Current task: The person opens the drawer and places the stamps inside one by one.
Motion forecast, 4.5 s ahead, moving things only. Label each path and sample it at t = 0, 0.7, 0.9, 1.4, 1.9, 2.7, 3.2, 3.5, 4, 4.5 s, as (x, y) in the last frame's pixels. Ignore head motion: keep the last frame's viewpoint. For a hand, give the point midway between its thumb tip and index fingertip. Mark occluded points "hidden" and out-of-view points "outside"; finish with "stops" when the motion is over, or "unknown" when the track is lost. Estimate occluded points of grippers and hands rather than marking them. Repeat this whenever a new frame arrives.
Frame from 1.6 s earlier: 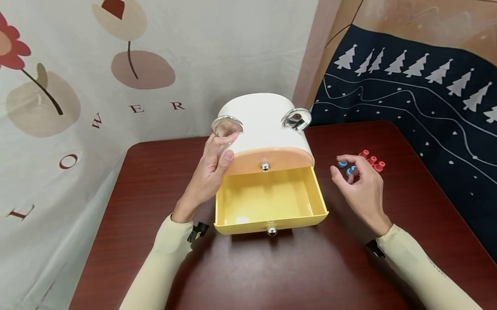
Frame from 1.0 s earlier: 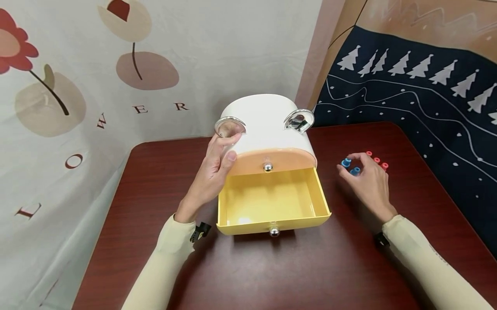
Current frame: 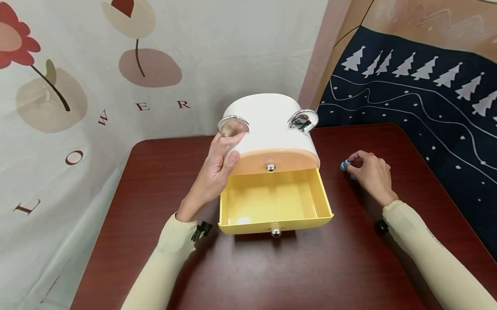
blue stamp: (345, 165) (346, 169) (348, 168) (338, 168) (308, 179) (263, 196) (243, 203) stops
right hand: (342, 163) (342, 166) (344, 165) (338, 166) (308, 180) (259, 196) (238, 203) (234, 203) (230, 202) (245, 192)

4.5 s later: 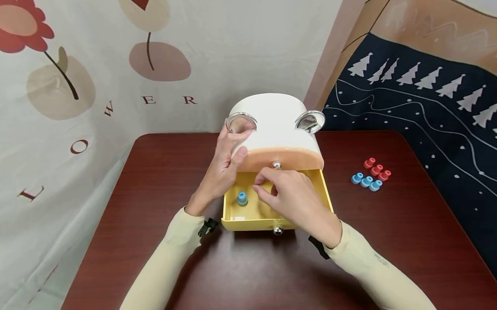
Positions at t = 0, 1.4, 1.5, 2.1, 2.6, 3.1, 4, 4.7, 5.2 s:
blue stamp: (357, 178) (357, 178) (357, 178) (357, 178) (357, 178) (358, 177) (355, 183) (349, 179) (333, 178)
right hand: (250, 189) (331, 167) (334, 167) (343, 172) (347, 176) (353, 177) (352, 182) (348, 179) (330, 180)

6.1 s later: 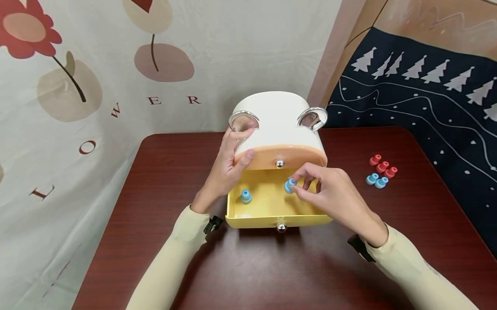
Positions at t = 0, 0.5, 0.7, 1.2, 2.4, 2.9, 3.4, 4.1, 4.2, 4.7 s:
blue stamp: (290, 186) (274, 193) (273, 193) (268, 197) stops
right hand: (287, 187) (269, 194) (267, 194) (262, 197) (313, 169) (342, 167) (354, 173) (361, 178) (361, 177) (368, 176)

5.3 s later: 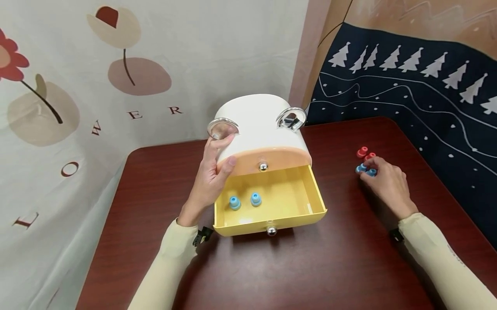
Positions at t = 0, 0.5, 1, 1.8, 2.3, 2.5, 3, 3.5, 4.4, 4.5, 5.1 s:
blue stamp: (360, 169) (357, 173) (353, 172) (327, 173) (295, 183) (286, 186) (276, 193) stops
right hand: (357, 167) (354, 172) (351, 172) (326, 173) (292, 185) (283, 189) (271, 194) (272, 196) (310, 171) (314, 171) (341, 172)

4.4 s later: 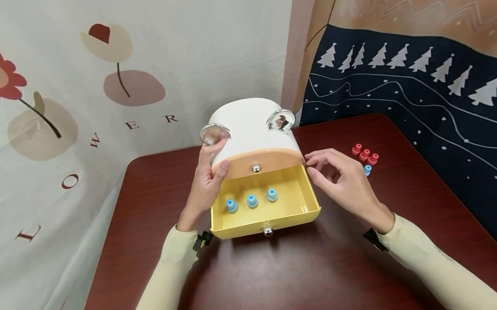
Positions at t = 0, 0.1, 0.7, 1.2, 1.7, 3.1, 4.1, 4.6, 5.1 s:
blue stamp: (367, 170) (367, 170) (367, 170) (367, 170) (364, 172) (359, 175) (311, 178) (288, 184) (286, 188)
right hand: (302, 170) (306, 170) (334, 169) (349, 170) (358, 172) (358, 175) (309, 179) (289, 183) (284, 189)

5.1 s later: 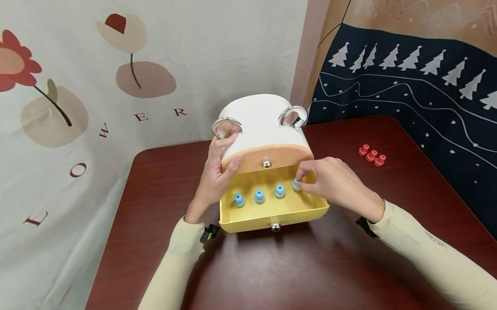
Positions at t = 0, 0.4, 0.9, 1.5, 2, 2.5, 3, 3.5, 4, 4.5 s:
yellow drawer: (273, 199) (273, 199) (273, 199) (273, 199) (272, 197) (269, 191) (268, 179) stops
left hand: (233, 145) (233, 146) (232, 146) (231, 147) (232, 146) (232, 146) (233, 146) (238, 151) (237, 152) (238, 155)
right hand: (293, 185) (294, 188) (303, 191) (277, 233) (267, 233) (262, 219) (259, 191) (259, 185) (259, 185) (261, 194)

